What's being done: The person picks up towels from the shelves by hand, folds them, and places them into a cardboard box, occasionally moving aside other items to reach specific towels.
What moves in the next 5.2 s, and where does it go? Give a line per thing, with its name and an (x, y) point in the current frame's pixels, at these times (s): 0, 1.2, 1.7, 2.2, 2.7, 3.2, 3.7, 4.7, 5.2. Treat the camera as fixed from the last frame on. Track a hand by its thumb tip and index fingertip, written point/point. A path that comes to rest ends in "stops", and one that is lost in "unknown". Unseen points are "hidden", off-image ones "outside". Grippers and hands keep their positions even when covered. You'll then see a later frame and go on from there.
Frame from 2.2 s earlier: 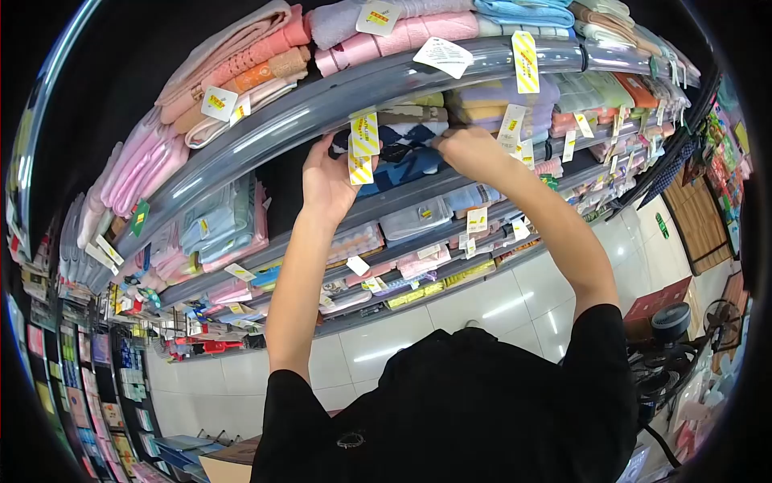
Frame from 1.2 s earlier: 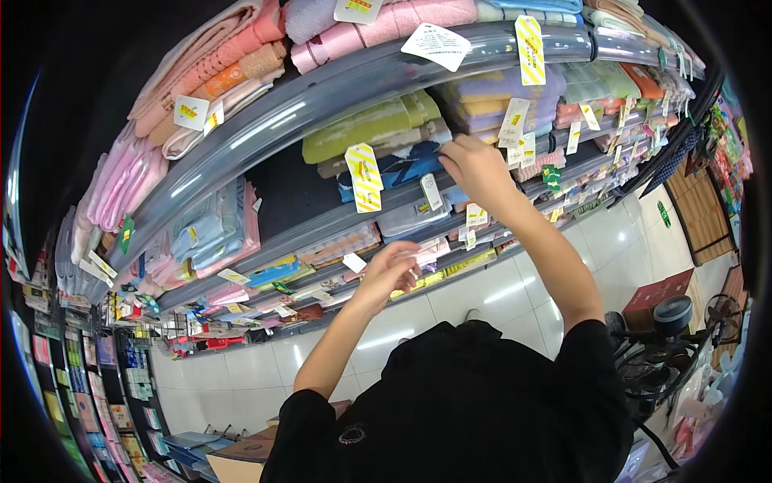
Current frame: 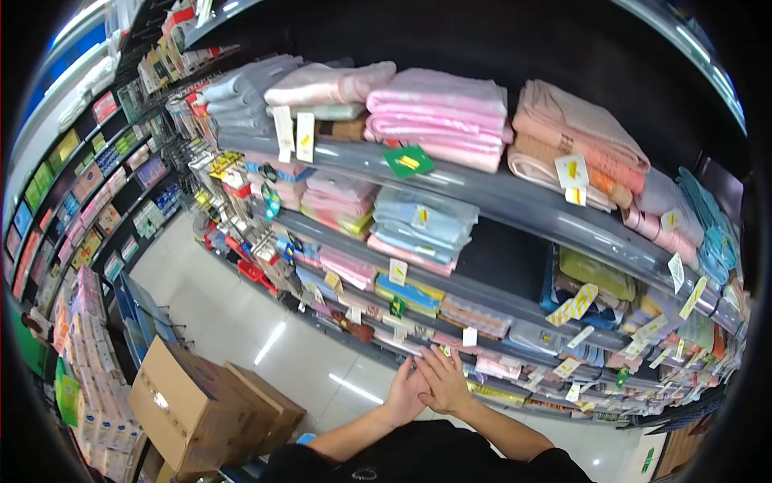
left hand: (414, 356)/(443, 354) (514, 100)/(533, 82) (576, 113)/(569, 108) (561, 104)/(572, 93) (568, 134)/(576, 117) (577, 166)/(574, 123) (572, 174)/(570, 125) (570, 176)/(565, 123) (608, 157)/(598, 106)
right hand: (416, 394)/(419, 359) (637, 129)/(638, 116) (628, 149)/(626, 133) (637, 157)/(631, 131) (624, 194)/(635, 151) (623, 188)/(633, 152) unknown

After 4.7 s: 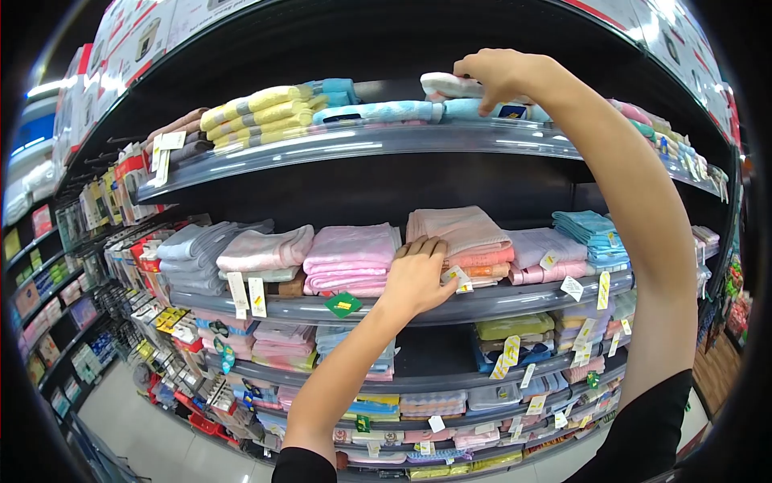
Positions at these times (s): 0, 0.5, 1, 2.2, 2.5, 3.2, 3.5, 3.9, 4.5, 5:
striped towel and blue towel bundle: (468, 94) (471, 75) (489, 62) (449, 473) (473, 478) (573, 449) (601, 443) (616, 432) (608, 411) hidden
left hand: (454, 276)/(441, 243) (472, 255)/(459, 224) (449, 113)/(487, 125) (432, 468)/(444, 471) (452, 465)/(462, 470) (559, 432)/(569, 435) (598, 447)/(587, 426) (610, 435)/(602, 419) (605, 407)/(598, 404) (581, 393)/(574, 393)
right hand: (487, 114)/(461, 77) (489, 69)/(486, 51) (512, 43)/(523, 31) (474, 454)/(478, 441) (499, 460)/(500, 453) (599, 444)/(595, 438) (628, 438)/(634, 426) (634, 429)/(633, 424) (626, 400)/(622, 399) (611, 379)/(611, 377)

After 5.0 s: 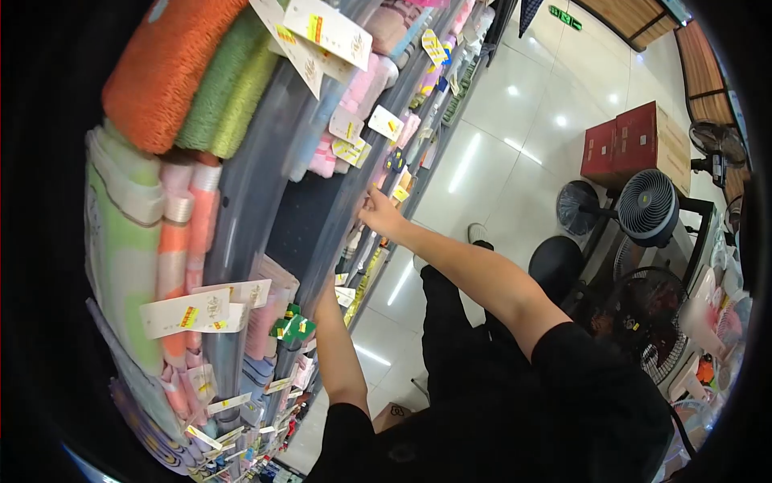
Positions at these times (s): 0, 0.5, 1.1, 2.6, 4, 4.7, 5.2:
left hand: (328, 250)/(325, 241) (340, 261)/(326, 256) (350, 412)/(361, 384) unknown
right hand: (353, 208)/(355, 185) (412, 246)/(419, 226) (378, 440)/(348, 433) outside/(265, 480) (248, 474)/(247, 466) (257, 479)/(257, 474) (259, 471)/(259, 465)

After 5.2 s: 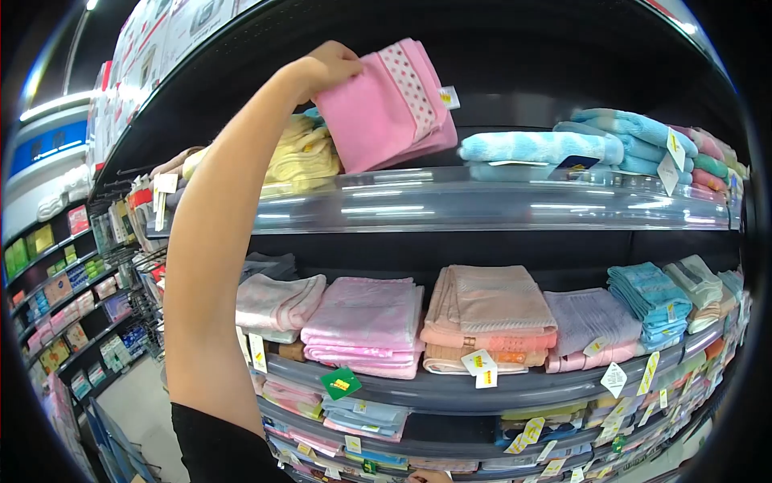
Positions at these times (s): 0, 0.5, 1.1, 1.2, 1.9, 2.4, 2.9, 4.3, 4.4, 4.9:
blue and white checked towel: (539, 149) (539, 149) (539, 149) (539, 149) (539, 149) (539, 149) (556, 127) outside outside outside
pink towel with dotted band: (386, 106) (574, 129) (469, 68) (465, 56) (513, 103) (555, 119) (538, 108) outside outside outside
light blue towel with navy tag: (537, 173) (537, 173) (537, 173) (537, 173) (537, 173) (537, 173) (567, 148) outside outside hidden
left hand: (360, 72)/(360, 74) (536, 119)/(539, 107) (449, 27)/(430, 24) (455, 21)/(439, 10) (529, 102)/(507, 95) (553, 158)/(543, 123) (558, 159)/(564, 120) outside outside unknown
right hand: (408, 480)/(409, 477) (435, 480)/(432, 482) outside outside outside outside outside outside outside unknown

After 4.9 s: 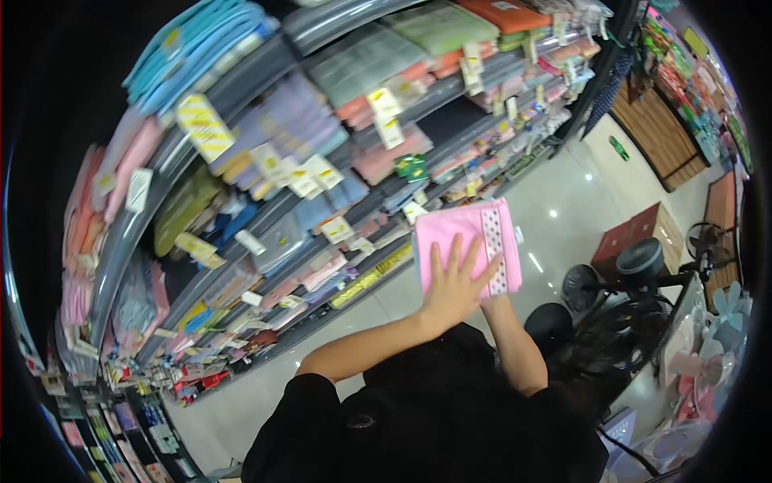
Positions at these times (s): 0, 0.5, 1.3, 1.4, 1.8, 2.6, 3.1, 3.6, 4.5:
pink towel with dotted band: (468, 248) (458, 133) (455, 118) (463, 110) (450, 116) (450, 116) (450, 116) (450, 116) hidden
left hand: (482, 303)/(501, 260) (473, 142)/(473, 101) (458, 126)/(455, 119) (460, 117)/(451, 117) (455, 136)/(447, 136) (477, 267)/(475, 278) (381, 350)/(374, 349) (315, 400)/(318, 390) (150, 383)/(154, 365)
right hand: (482, 241)/(454, 229) (474, 119)/(452, 114) (464, 117)/(462, 122) (464, 124)/(463, 125) (471, 124)/(465, 124) (497, 204)/(494, 208) (388, 314)/(390, 313) (320, 409)/(308, 404) (154, 329)/(146, 321)

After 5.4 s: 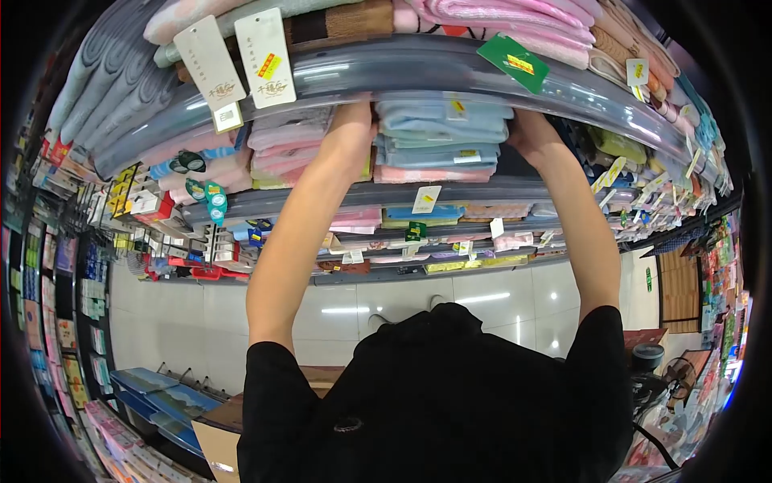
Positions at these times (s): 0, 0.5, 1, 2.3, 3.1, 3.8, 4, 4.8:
stack of pale blue towels: (439, 130) (448, 123) (520, 134) (541, 140) stops
pink and white plaid towel: (432, 175) (432, 175) (432, 175) (440, 128) (429, 127) (430, 133) (427, 220) (548, 324)
left hand: (365, 75)/(381, 76) (351, 86)/(367, 84) (435, 73)/(450, 81) (445, 156)/(449, 122) (443, 129)/(438, 120) (400, 185)/(414, 204) (440, 249)/(461, 236) (570, 304)/(565, 303)
right hand: (505, 84)/(488, 89) (500, 91)/(498, 74) (558, 116)/(552, 97) (486, 152)/(489, 133) (482, 113)/(461, 119) (494, 131)/(485, 110) (512, 244)/(507, 201) (596, 340)/(594, 323)

